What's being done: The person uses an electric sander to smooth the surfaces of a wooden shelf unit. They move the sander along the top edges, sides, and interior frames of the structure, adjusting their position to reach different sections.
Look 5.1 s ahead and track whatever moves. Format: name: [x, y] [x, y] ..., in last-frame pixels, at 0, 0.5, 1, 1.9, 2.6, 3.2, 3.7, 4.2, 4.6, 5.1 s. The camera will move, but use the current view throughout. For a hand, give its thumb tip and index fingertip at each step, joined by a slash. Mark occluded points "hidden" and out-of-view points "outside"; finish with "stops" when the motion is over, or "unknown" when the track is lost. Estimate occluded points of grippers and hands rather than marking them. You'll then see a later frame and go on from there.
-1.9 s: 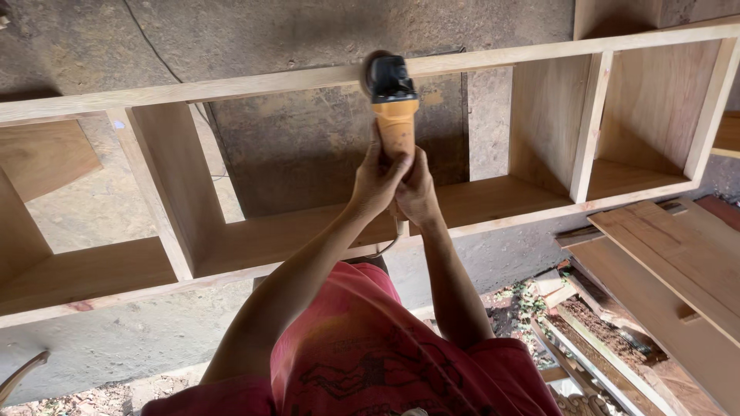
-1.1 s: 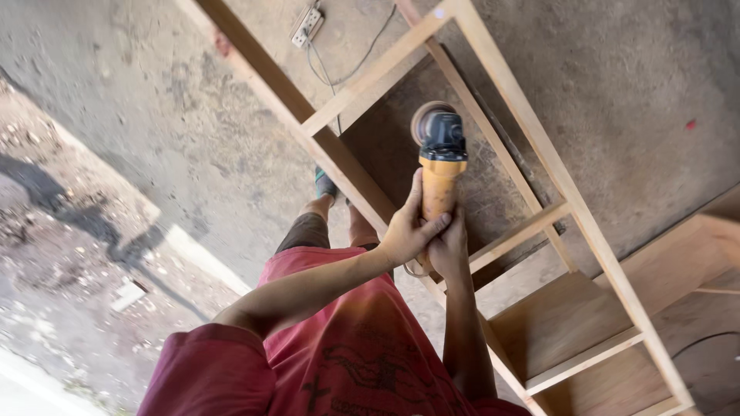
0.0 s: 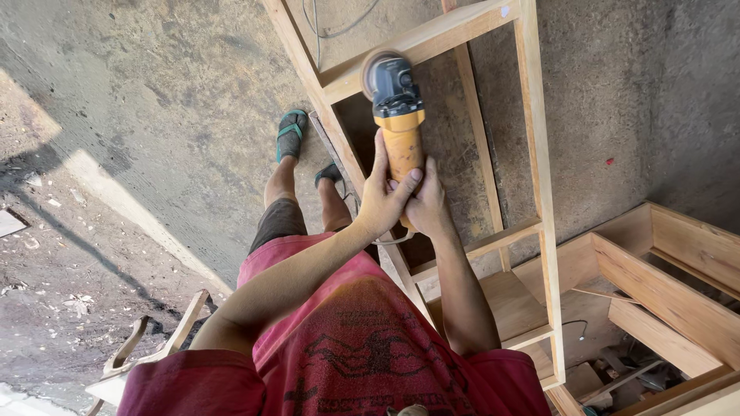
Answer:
yellow and black electric sander: [399, 122] [352, 128] [484, 107] [562, 103] [456, 155] [458, 223] [524, 284] [470, 252] [449, 230] [460, 218]
left hand: [418, 174]/[378, 129] [381, 174]/[337, 140] [497, 161]/[459, 109] [570, 159]/[535, 102] [468, 205]/[436, 153] [464, 272]/[437, 218] [521, 329]/[506, 275] [478, 295]/[452, 250] [465, 272]/[436, 231] [474, 260]/[445, 218]
right hand: [392, 181]/[413, 152] [364, 184]/[380, 148] [465, 166]/[486, 138] [533, 161]/[557, 133] [437, 207]/[461, 180] [440, 269]/[470, 243] [492, 319]/[516, 299] [454, 293]/[473, 267] [440, 272]/[458, 246] [450, 262]/[465, 237]

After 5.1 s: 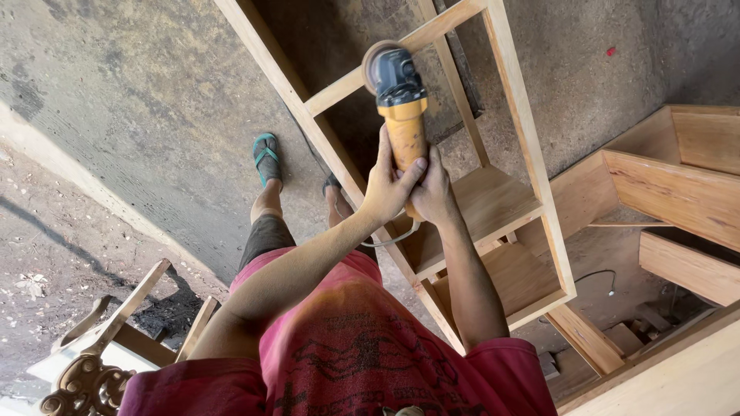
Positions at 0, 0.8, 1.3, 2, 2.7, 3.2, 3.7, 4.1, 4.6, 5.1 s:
yellow and black electric sander: [402, 114] [445, 123] [391, 151] [434, 121] [445, 125] [504, 111] [407, 203] [407, 257] [451, 330] [474, 323]
left hand: [423, 163]/[385, 119] [461, 170]/[425, 126] [423, 194]/[383, 156] [460, 169]/[422, 125] [474, 174]/[432, 131] [513, 165]/[476, 110] [417, 249]/[391, 203] [407, 301]/[394, 252] [440, 359]/[436, 319] [463, 351]/[471, 316]
right hand: [397, 171]/[414, 140] [432, 175]/[451, 146] [405, 202]/[419, 166] [432, 180]/[451, 147] [453, 181]/[466, 149] [481, 169]/[500, 141] [396, 254]/[417, 227] [386, 301]/[411, 280] [435, 361]/[450, 347] [447, 341]/[455, 330]

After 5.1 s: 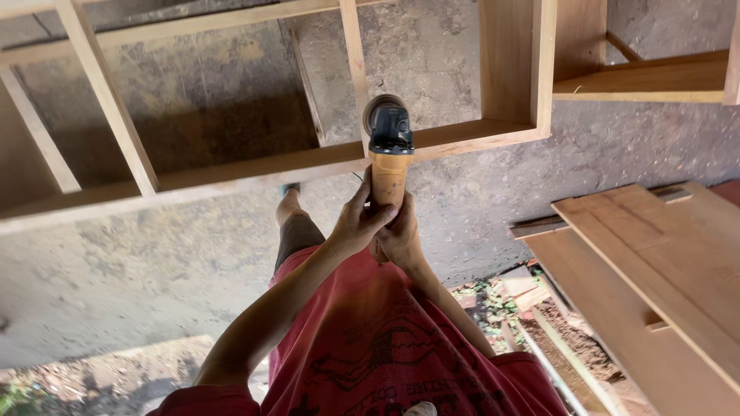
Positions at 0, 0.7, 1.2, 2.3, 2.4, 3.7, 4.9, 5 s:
yellow and black electric sander: [390, 164] [425, 15] outside [439, 3] [436, 29] outside [422, 85] [424, 98]
left hand: [395, 207]/[372, 164] [412, 55]/[404, 8] outside [420, 36]/[428, 2] [414, 64]/[422, 34] outside [404, 117]/[409, 84] [408, 132]/[419, 95]
right hand: [373, 215]/[392, 192] [382, 58]/[407, 49] outside [386, 32]/[403, 42] [388, 53]/[410, 61] outside [385, 113]/[404, 115] [385, 121]/[404, 122]

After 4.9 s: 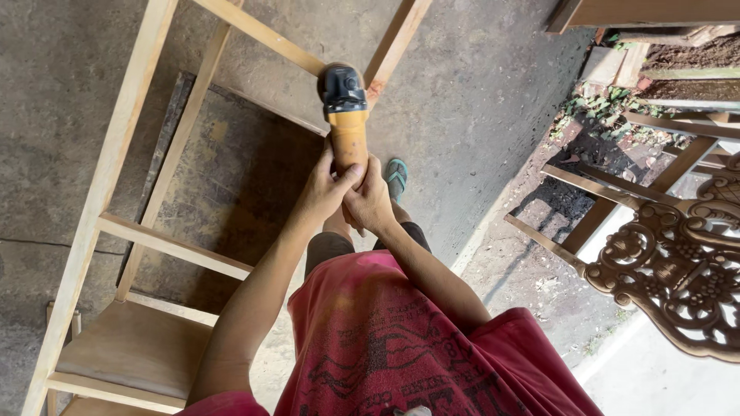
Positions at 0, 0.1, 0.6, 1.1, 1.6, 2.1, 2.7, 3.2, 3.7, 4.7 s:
yellow and black electric sander: [347, 125] [358, 133] [414, 138] [365, 210] [452, 67] outside outside outside [325, 123] [399, 276]
left hand: [359, 169]/[340, 133] [373, 176]/[353, 135] [434, 178]/[398, 143] [408, 227]/[379, 207] [485, 108]/[436, 81] outside outside outside [371, 133]/[338, 124] [443, 296]/[410, 273]
right hand: [346, 178]/[362, 156] [352, 184]/[367, 162] [417, 187]/[428, 162] [408, 240]/[400, 198] [460, 127]/[472, 97] [469, 21]/outside outside outside [388, 133]/[361, 119] [445, 303]/[421, 265]

